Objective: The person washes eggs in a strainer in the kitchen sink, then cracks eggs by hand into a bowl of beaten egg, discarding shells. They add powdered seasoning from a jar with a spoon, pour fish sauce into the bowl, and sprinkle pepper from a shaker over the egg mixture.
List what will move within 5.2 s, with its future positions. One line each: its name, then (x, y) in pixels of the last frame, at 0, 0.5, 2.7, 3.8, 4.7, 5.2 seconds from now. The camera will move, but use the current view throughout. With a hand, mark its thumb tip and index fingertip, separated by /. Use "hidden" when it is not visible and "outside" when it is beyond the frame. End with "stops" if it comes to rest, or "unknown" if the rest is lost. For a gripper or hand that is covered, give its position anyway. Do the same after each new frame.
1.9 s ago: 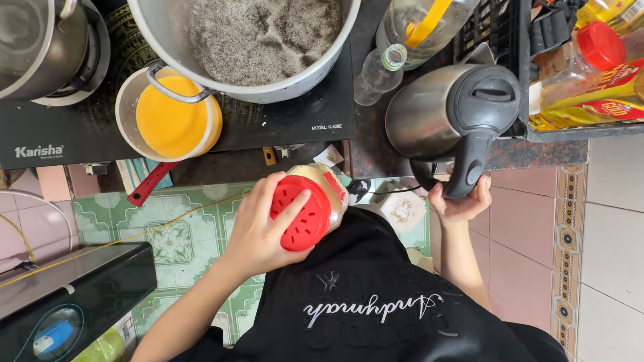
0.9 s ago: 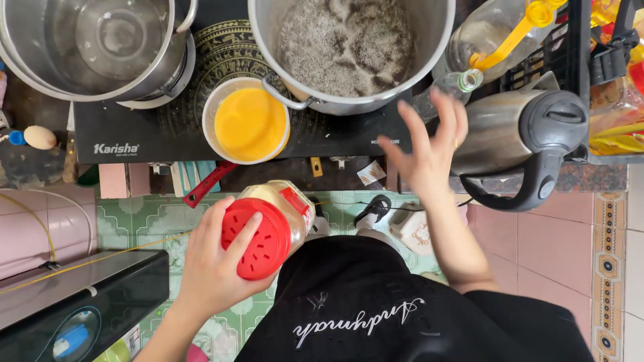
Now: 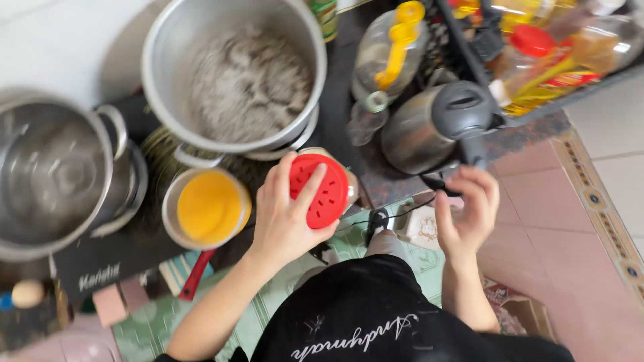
clear jar of yellow seasoning powder: (332, 185) (365, 189) (407, 272) stops
red slotted jar lid: (318, 190) (351, 188) (404, 290) stops
partly full oil bottle with gold cap and red label: (569, 68) (569, 68) (560, 188) (569, 198) stops
full yellow oil bottle with gold cap: (518, 10) (518, 10) (490, 100) (513, 108) (493, 127) (493, 127)
small pepper shaker with green cap: hidden hidden hidden (553, 105) (498, 110) (496, 107)
left hand: (332, 224)/(323, 168) (363, 211)/(342, 183) (456, 95)/(446, 86) (461, 104)/(456, 97) (479, 105)/(482, 101) (482, 97)/(477, 95)
right hand: (434, 191)/(447, 182) (510, 247)/(516, 245) (580, 196)/(583, 174) (535, 224)/(553, 202) (505, 246)/(512, 216) (499, 241)/(507, 212)

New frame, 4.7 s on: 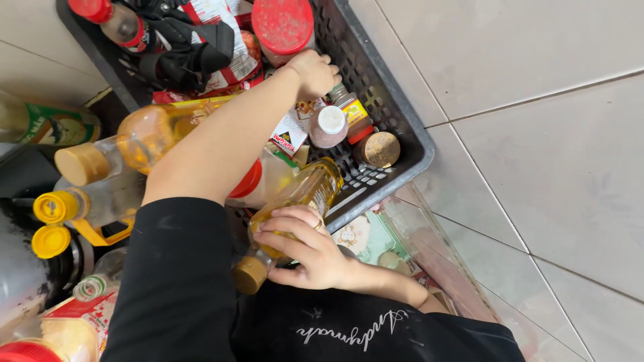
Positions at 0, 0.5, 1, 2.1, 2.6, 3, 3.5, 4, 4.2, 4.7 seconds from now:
clear jar of yellow seasoning powder: (68, 330) (68, 330) (68, 330) (68, 330) (68, 330) (68, 330) (68, 330) (84, 288) (105, 310) outside
red slotted jar lid: (28, 354) (28, 354) (28, 354) (28, 354) (28, 354) (28, 354) (28, 354) outside (86, 296) (86, 350)
partly full oil bottle with gold cap and red label: (292, 216) (276, 214) (264, 236) stops
small pepper shaker with green cap: (337, 90) (323, 88) (94, 109) outside outside outside outside stops
left hand: (323, 86)/(332, 80) (315, 76)/(312, 75) (110, 108)/(118, 77) outside outside outside outside outside/(63, 355) (109, 313)/(134, 288) outside/(107, 316)
right hand: (270, 269)/(261, 236) (259, 264)/(251, 232) (312, 277)/(335, 259) outside outside outside (152, 291)/(184, 269) (146, 269)/(204, 201) (165, 280)/(203, 211) (181, 314)/(213, 303)

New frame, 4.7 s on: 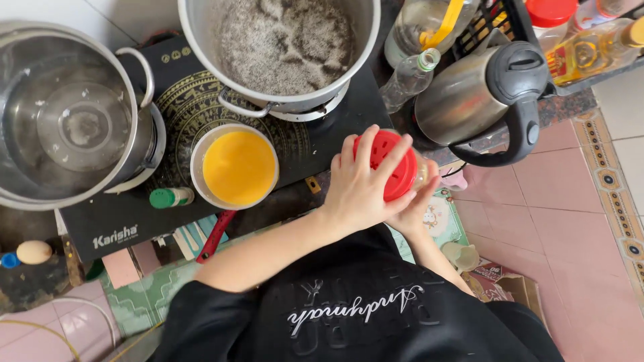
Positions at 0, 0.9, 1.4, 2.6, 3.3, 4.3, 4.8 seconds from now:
clear jar of yellow seasoning powder: (404, 176) (412, 192) (403, 186) (396, 174) (378, 178) (378, 184) (366, 189)
red slotted jar lid: (385, 165) (325, 147) (314, 162) stops
small white plastic spoon: hidden (394, 202) (381, 194) hidden hidden hidden (350, 169)
left hand: (407, 199)/(406, 139) (355, 168)/(326, 118) (376, 213)/(381, 200) (389, 186)/(388, 178) (369, 191)/(368, 184) (359, 194)/(357, 191) (351, 196)/(350, 185)
right hand: (371, 196)/(432, 171) (392, 229)/(471, 197) (467, 207)/(444, 165) (372, 214)/(449, 175) (355, 218)/(425, 172) (355, 221)/(422, 183) (354, 226)/(405, 191)

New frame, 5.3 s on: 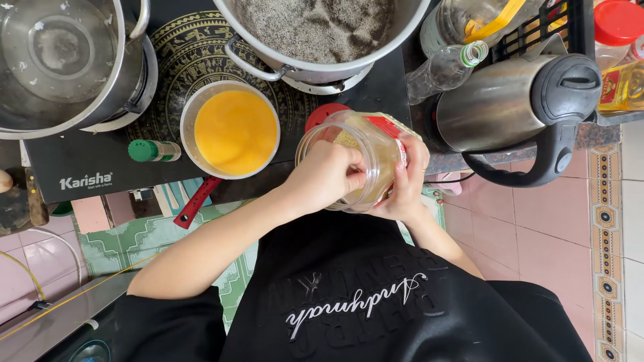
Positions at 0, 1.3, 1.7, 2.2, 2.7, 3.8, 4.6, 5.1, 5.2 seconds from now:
clear jar of yellow seasoning powder: (357, 161) (373, 136) (375, 139) (381, 137) (383, 138) (383, 137) (383, 141) (395, 142) (417, 147)
small white plastic spoon: hidden (249, 146) (261, 134) (230, 128) (245, 138) (232, 132) (240, 134) (391, 155) (409, 160)
left hand: (364, 178)/(362, 172) (234, 160)/(233, 154) (245, 146)/(244, 141) (222, 146)/(217, 143) (232, 155)/(230, 151) (225, 148)/(221, 145) (226, 152)/(223, 148) (381, 162)/(385, 134) (356, 135)/(359, 113)
right hand: (344, 195)/(402, 162) (353, 184)/(424, 125) (355, 185)/(421, 125) (359, 182)/(431, 125) (362, 183)/(432, 125) (362, 182)/(445, 131) (363, 184)/(446, 133) (371, 186)/(460, 137) (391, 189)/(484, 149)

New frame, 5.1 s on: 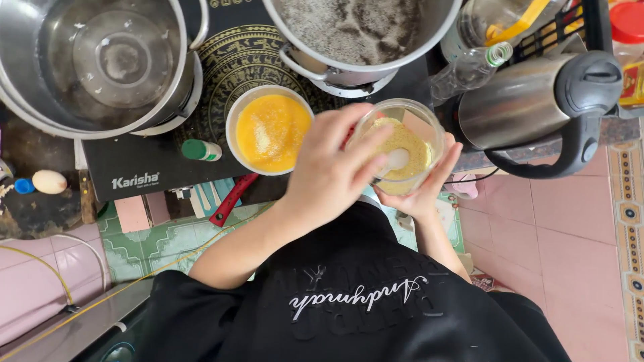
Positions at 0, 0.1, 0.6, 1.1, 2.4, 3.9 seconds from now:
clear jar of yellow seasoning powder: (399, 148) (417, 153) (453, 150) (459, 162) (415, 164) (430, 139)
red slotted jar lid: (352, 133) (352, 133) (375, 129) (463, 155) (445, 166) (474, 131)
small white plastic spoon: (395, 161) (413, 166) (456, 163) hidden hidden hidden
left hand: (385, 167)/(389, 140) (361, 141)/(365, 120) (394, 161)/(383, 104) (490, 207)/(513, 125) outside unknown
right hand: (376, 190)/(463, 144) (396, 194)/(487, 156) (433, 187)/(533, 163) (428, 202)/(529, 169) (426, 200)/(507, 171) (394, 234)/(450, 175)

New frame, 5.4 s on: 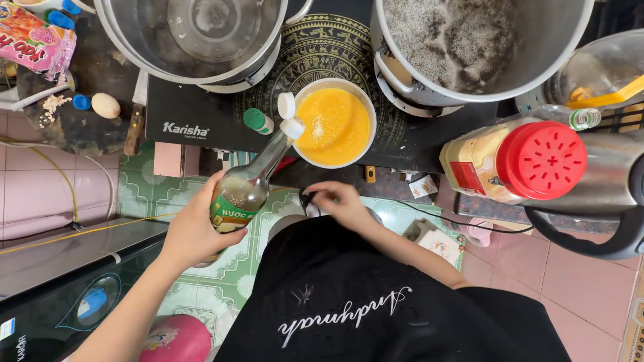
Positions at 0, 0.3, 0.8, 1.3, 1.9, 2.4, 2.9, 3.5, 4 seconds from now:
fish sauce bottle with green label: (241, 193) (238, 193) (234, 192) (227, 194) (224, 202) (246, 188) (223, 188) (230, 192) (258, 183)
left hand: (247, 233)/(223, 171) (241, 231)/(220, 169) (234, 228)/(216, 168) (222, 230)/(212, 166) (222, 236)/(217, 171) (244, 221)/(251, 157) (222, 223)/(221, 153) (227, 230)/(231, 161) (255, 218)/(255, 153)
right hand: (316, 201)/(310, 192) (345, 168)/(340, 178) (343, 165)/(338, 173) (340, 169)/(336, 175) (342, 170)/(337, 173) (343, 171)/(338, 172) (343, 171)/(338, 172) (348, 172)/(343, 173) (354, 182)/(349, 181)

